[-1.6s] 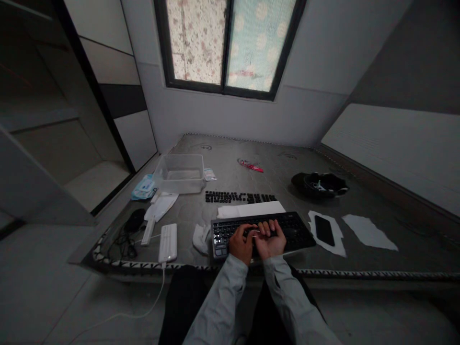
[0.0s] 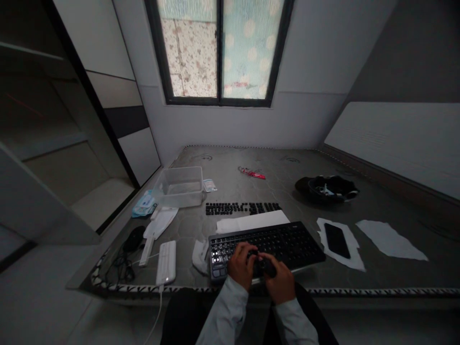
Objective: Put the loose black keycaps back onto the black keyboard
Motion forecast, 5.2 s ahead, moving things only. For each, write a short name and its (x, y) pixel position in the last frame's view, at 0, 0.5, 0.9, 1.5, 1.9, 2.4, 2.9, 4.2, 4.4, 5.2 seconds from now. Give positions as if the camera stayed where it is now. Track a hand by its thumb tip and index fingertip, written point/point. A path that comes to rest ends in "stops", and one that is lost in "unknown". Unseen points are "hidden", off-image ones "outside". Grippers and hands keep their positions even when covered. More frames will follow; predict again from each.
black keycap puller tool: (267, 266) (280, 264) (293, 260) (299, 256) (298, 255) (296, 257) (298, 258) (292, 270) (292, 295) outside
small black keycap: (252, 253) (251, 250) (249, 244) (252, 231) (242, 198) hidden hidden hidden hidden hidden
left hand: (252, 255)/(258, 251) (254, 252)/(255, 248) (254, 245)/(252, 241) (258, 233)/(250, 228) (244, 198)/(242, 195) (238, 208)/(237, 204) (237, 214)/(235, 210) (242, 190)/(244, 195) (250, 204)/(251, 211) (239, 259)/(236, 275)
right hand: (263, 262)/(259, 257) (277, 262)/(272, 254) (290, 259)/(285, 250) (295, 250)/(289, 247) (295, 248)/(288, 247) (291, 251)/(288, 247) (294, 248)/(288, 248) (288, 258)/(286, 255) (286, 278)/(281, 274) outside

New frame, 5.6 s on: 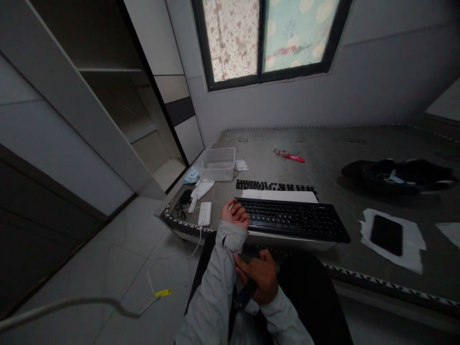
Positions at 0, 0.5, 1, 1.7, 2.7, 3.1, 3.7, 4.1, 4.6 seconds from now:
black keycap puller tool: (246, 293) (242, 284) (324, 255) (298, 209) (290, 198) (289, 199) (290, 203) (289, 210) (288, 211)
left hand: (235, 199)/(235, 203) (238, 204)/(239, 207) (276, 223)/(273, 218) (279, 220)/(277, 212) (277, 221)/(276, 213) (277, 221)/(276, 213) (277, 222)/(275, 215) (275, 222)/(276, 214) (273, 219)/(275, 214)
right hand: (238, 268)/(233, 256) (238, 263)/(238, 266) (315, 238)/(301, 245) (297, 198)/(294, 208) (282, 190)/(281, 201) (277, 193)/(280, 203) (280, 198)/(281, 209) (280, 203)/(281, 215) (279, 203)/(280, 216)

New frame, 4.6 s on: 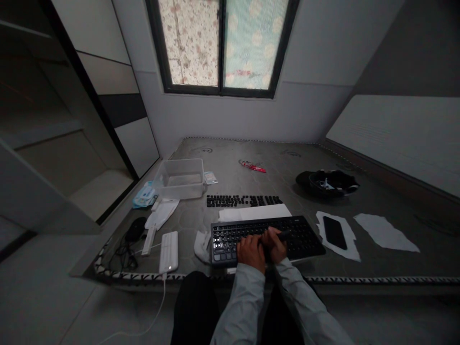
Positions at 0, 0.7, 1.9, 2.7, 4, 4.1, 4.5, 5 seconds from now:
black keycap puller tool: (280, 237) (282, 236) (254, 237) (241, 200) hidden hidden (243, 193) (282, 194)
small black keycap: hidden (256, 237) (240, 237) (236, 206) hidden hidden hidden hidden
left hand: (260, 246)/(262, 239) (256, 236)/(258, 233) (237, 240)/(237, 234) (216, 238)/(218, 236) (217, 233)/(220, 235) (217, 233)/(219, 235) (215, 233)/(219, 234) (229, 239)/(231, 236)
right hand: (270, 229)/(271, 243) (271, 229)/(268, 235) (247, 238)/(240, 233) (237, 208)/(237, 206) unknown

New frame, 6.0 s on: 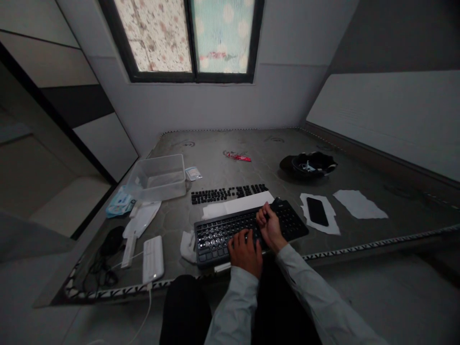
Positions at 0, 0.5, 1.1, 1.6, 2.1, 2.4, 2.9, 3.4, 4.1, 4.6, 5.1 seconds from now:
black keycap puller tool: (271, 210) (263, 208) (264, 223) (264, 220) (261, 209) (268, 204) (257, 226) (252, 232) (248, 233) stops
left hand: (256, 242)/(253, 231) (252, 240)/(251, 231) (251, 239)/(253, 230) (250, 237)/(250, 230) (250, 237)/(246, 226) (248, 238)/(243, 228) (246, 241)/(245, 233) (237, 239)/(239, 235) (230, 240)/(224, 226) (230, 244)/(230, 226) unknown
right hand: (268, 202)/(265, 215) (253, 206)/(255, 217) (255, 217)/(258, 227) (253, 217)/(258, 227) (255, 204)/(257, 217) (257, 204)/(259, 213) (249, 229)/(248, 229) (240, 233)/(244, 240) (235, 239)/(233, 235) (235, 240)/(235, 238) (234, 245)/(234, 239)

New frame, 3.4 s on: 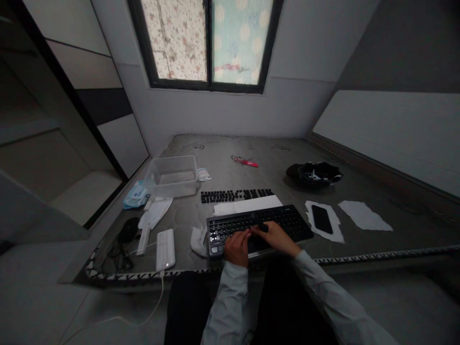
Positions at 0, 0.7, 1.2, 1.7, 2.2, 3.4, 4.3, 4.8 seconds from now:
black keycap puller tool: (262, 228) (260, 228) (260, 229) (261, 230) (263, 228) (254, 224) (239, 189) (238, 191)
small black keycap: hidden (245, 232) (245, 233) (245, 235) (246, 234) (242, 237) (238, 197) hidden
left hand: (248, 234)/(249, 231) (243, 233)/(236, 221) (243, 236)/(242, 221) unknown
right hand: (252, 228)/(254, 235) (248, 232)/(245, 230) (248, 233)/(247, 232) (248, 237)/(246, 232) (248, 232)/(247, 230) (244, 236)/(245, 233) (239, 198)/(241, 195) (238, 200)/(239, 198)

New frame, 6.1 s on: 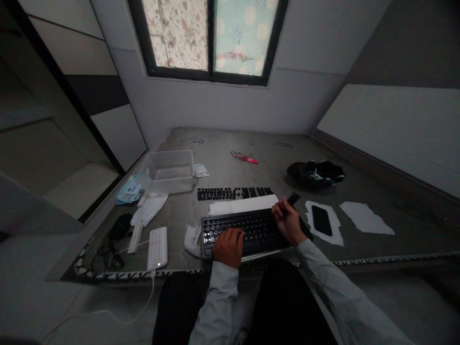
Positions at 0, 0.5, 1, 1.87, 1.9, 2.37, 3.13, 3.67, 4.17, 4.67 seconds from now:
black keycap puller tool: (290, 203) (287, 212) (284, 209) (274, 222) (274, 223) (277, 229) (279, 215) (277, 225) (281, 235) (278, 237)
left hand: (242, 234)/(242, 234) (262, 246)/(263, 236) (263, 244)/(264, 235) (264, 245)/(262, 234) (264, 246)/(262, 233) (264, 246)/(264, 232) (267, 244)/(262, 230) (265, 241)/(264, 233) (263, 240)/(263, 234) (258, 239)/(260, 233)
right hand: (283, 197)/(283, 209) (284, 204)/(281, 215) (276, 203)/(277, 212) (264, 217)/(267, 227) (265, 217)/(267, 228) (266, 220)/(267, 234) (273, 207)/(275, 219) (269, 223)/(270, 230) (269, 236)/(267, 236) (265, 236)/(264, 237)

